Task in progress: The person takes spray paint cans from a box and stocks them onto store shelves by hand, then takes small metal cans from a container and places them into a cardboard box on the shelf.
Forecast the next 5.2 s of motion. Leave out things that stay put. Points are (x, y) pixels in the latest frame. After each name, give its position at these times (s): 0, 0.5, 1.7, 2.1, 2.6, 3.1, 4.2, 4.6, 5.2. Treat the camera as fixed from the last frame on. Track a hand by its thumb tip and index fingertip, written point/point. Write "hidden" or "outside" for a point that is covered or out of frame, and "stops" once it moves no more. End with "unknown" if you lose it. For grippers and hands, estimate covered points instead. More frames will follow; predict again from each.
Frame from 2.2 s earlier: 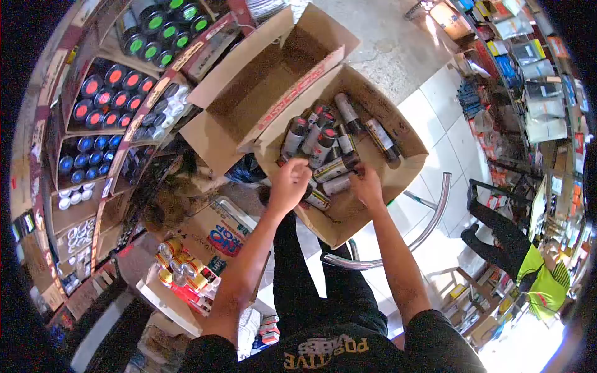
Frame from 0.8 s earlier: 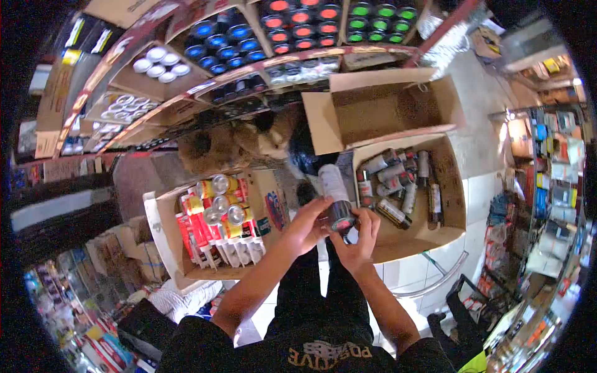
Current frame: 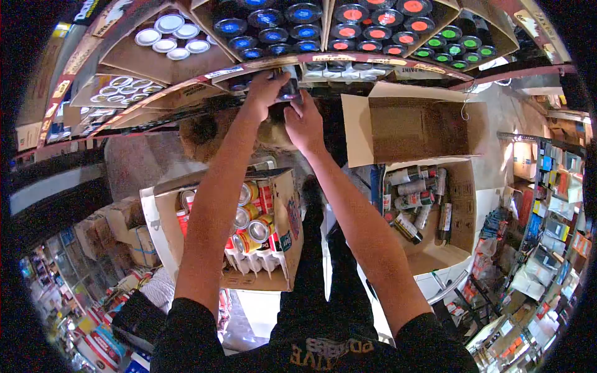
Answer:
spray paint can with dark cap and red top: (414, 200) (414, 200) (418, 201) (433, 221) (360, 216) (298, 169) (264, 76) (262, 74) (268, 75)
left hand: (290, 72)/(287, 70) (287, 62)/(279, 55) (285, 77)/(283, 67) (287, 128)/(286, 115) (344, 226)/(355, 228) (293, 174)/(307, 175) (279, 78)/(268, 66) (273, 76)/(264, 62) (285, 105)/(269, 78)
right hand: (288, 106)/(299, 87) (388, 177)/(389, 166) (424, 196)/(441, 190) (433, 229)/(450, 230) (362, 244)/(389, 230) (314, 212)/(329, 187) (368, 183)/(367, 174) (423, 220)/(427, 214) (416, 183)/(431, 174)

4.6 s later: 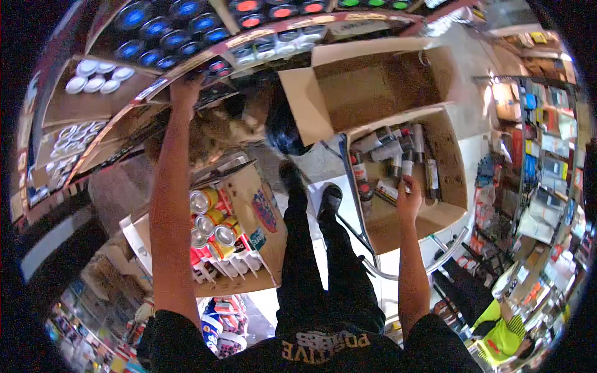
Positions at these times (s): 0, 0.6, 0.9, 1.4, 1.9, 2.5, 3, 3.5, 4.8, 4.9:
spray paint can with dark cap and red top: (373, 141) (374, 142) (371, 143) (398, 189) (338, 211) (240, 194) (201, 137) (187, 92) (181, 88) (181, 87)
left hand: (204, 75)/(193, 64) (216, 101)/(192, 80) (253, 176)/(231, 146) (355, 213)/(345, 189) (313, 213)/(326, 206) (219, 224)/(182, 196) (186, 152)/(174, 136) (181, 102)/(176, 96) (191, 98)/(182, 85) (201, 104)/(189, 89)
right hand: (404, 184)/(407, 176) (387, 146)/(402, 133) (378, 143)/(396, 130) (402, 213)/(428, 194) (352, 258)/(379, 234) (266, 224)/(267, 191) (206, 179)/(208, 167) (181, 116)/(186, 110) (378, 181)/(382, 172) (370, 186)/(376, 171)

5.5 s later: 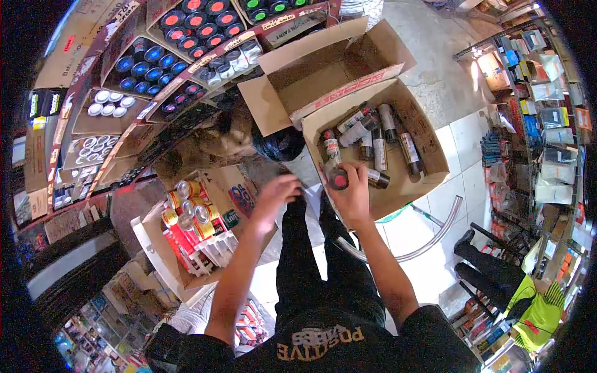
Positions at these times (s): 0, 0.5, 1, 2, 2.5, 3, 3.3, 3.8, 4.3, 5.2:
spray paint can with dark cap and red top: (336, 175) (286, 180) (235, 184) (162, 130) (159, 125) (161, 125) (162, 121) (170, 131) hidden hidden
spray paint can with yellow-striped label: (375, 177) (375, 177) (375, 177) (375, 177) (375, 177) (375, 177) (375, 177) (375, 177) (364, 173) (340, 228)
left hand: (293, 183)/(295, 179) (272, 183)/(280, 170) (234, 194)/(201, 177) (158, 136)/(165, 138) (157, 128)/(161, 129) (165, 124)/(157, 122) (167, 118)/(158, 119) (174, 124)/(170, 125) (229, 116)/(224, 117) (348, 271)/(342, 236)
right hand: (332, 188)/(343, 168) (299, 207)/(315, 182) (245, 206)/(246, 176) (170, 146)/(173, 139) (166, 139)/(169, 130) (169, 139)/(172, 131) (203, 138)/(207, 132) (341, 148)/(343, 143) (364, 179)/(367, 161) (355, 215)/(333, 219)

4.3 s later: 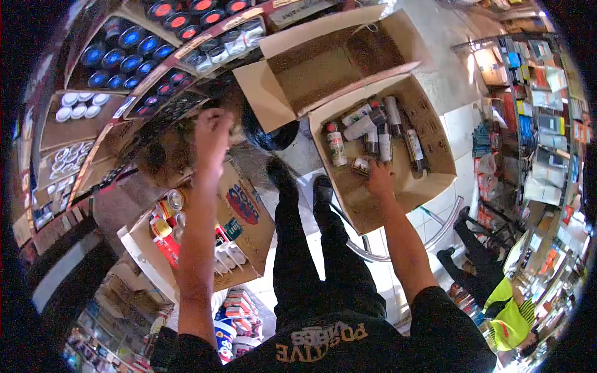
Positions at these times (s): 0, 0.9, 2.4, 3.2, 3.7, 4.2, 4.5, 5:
spray paint can with yellow-striped label: (368, 168) (373, 255) (225, 371) (174, 272) (163, 294) (136, 248) (114, 201) (124, 138)
left hand: (229, 113)/(222, 114) (380, 292)/(382, 266) outside (203, 312)/(180, 298) (182, 323)/(166, 312) (131, 278)/(140, 263) (116, 212)/(124, 207) (124, 137)/(126, 136)
right hand: (369, 176)/(373, 158) (387, 236)/(364, 242) (228, 369)/(221, 362) (180, 279)/(183, 272) (172, 306)/(173, 297) (144, 272)/(155, 248) (119, 226)/(127, 209) (126, 145)/(118, 123)

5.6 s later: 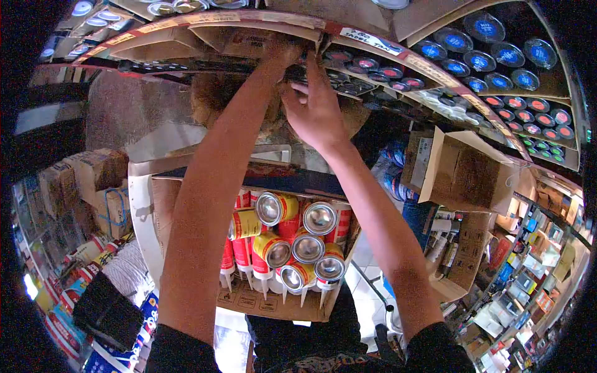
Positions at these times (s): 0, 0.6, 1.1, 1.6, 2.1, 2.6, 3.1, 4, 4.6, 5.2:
spray paint can with red and green label: (426, 234) (426, 234) (426, 234) (426, 234) (427, 232) (453, 253) (279, 323) (250, 72) (269, 46) (266, 44)
left hand: (307, 40)/(299, 26) (306, 70)/(291, 48) (316, 65)/(291, 43) (304, 62)/(285, 40) (293, 91)/(275, 64) (325, 186)/(319, 148) (274, 320)/(267, 260) (244, 92)/(244, 92) (273, 53)/(263, 34) (269, 41)/(266, 34)
right hand: (285, 86)/(308, 49) (369, 135)/(390, 107) (457, 253)/(466, 250) (414, 238)/(429, 229) (418, 231)/(423, 224) (447, 265)/(440, 244) (307, 298)/(309, 237) (374, 184)/(383, 162) (439, 244)/(446, 241) (436, 238)/(452, 239)

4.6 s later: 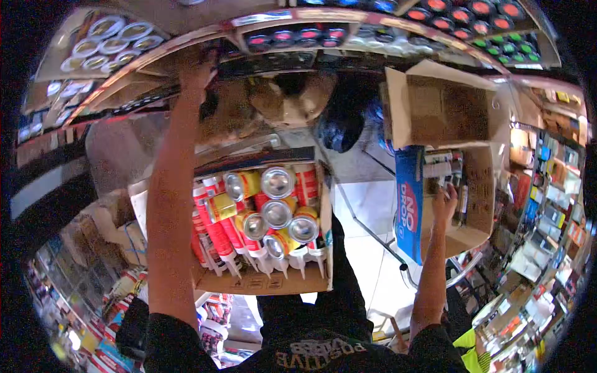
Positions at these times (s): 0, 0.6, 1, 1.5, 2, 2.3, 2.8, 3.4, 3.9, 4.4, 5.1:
spray paint can with red and green label: (209, 56) (204, 55) (194, 61) hidden hidden hidden hidden hidden hidden hidden hidden
spray paint can with dark cap and red top: (441, 169) (441, 169) (440, 172) (475, 221) (209, 370) outside outside outside (223, 352) (212, 295) (176, 76)
left hand: (215, 60)/(203, 48) (204, 53)/(202, 48) (198, 61)/(185, 58) (186, 244)/(174, 219) (181, 361)/(184, 339) outside/(162, 359) outside outside (195, 342)/(209, 326) (176, 316)/(161, 267) (169, 103)/(171, 89)
right hand: (440, 189)/(448, 184) (438, 184)/(456, 181) (451, 165)/(463, 165) (471, 227)/(489, 226) outside outside outside/(194, 360) outside/(199, 361) outside (252, 313)/(253, 279) (173, 90)/(184, 85)

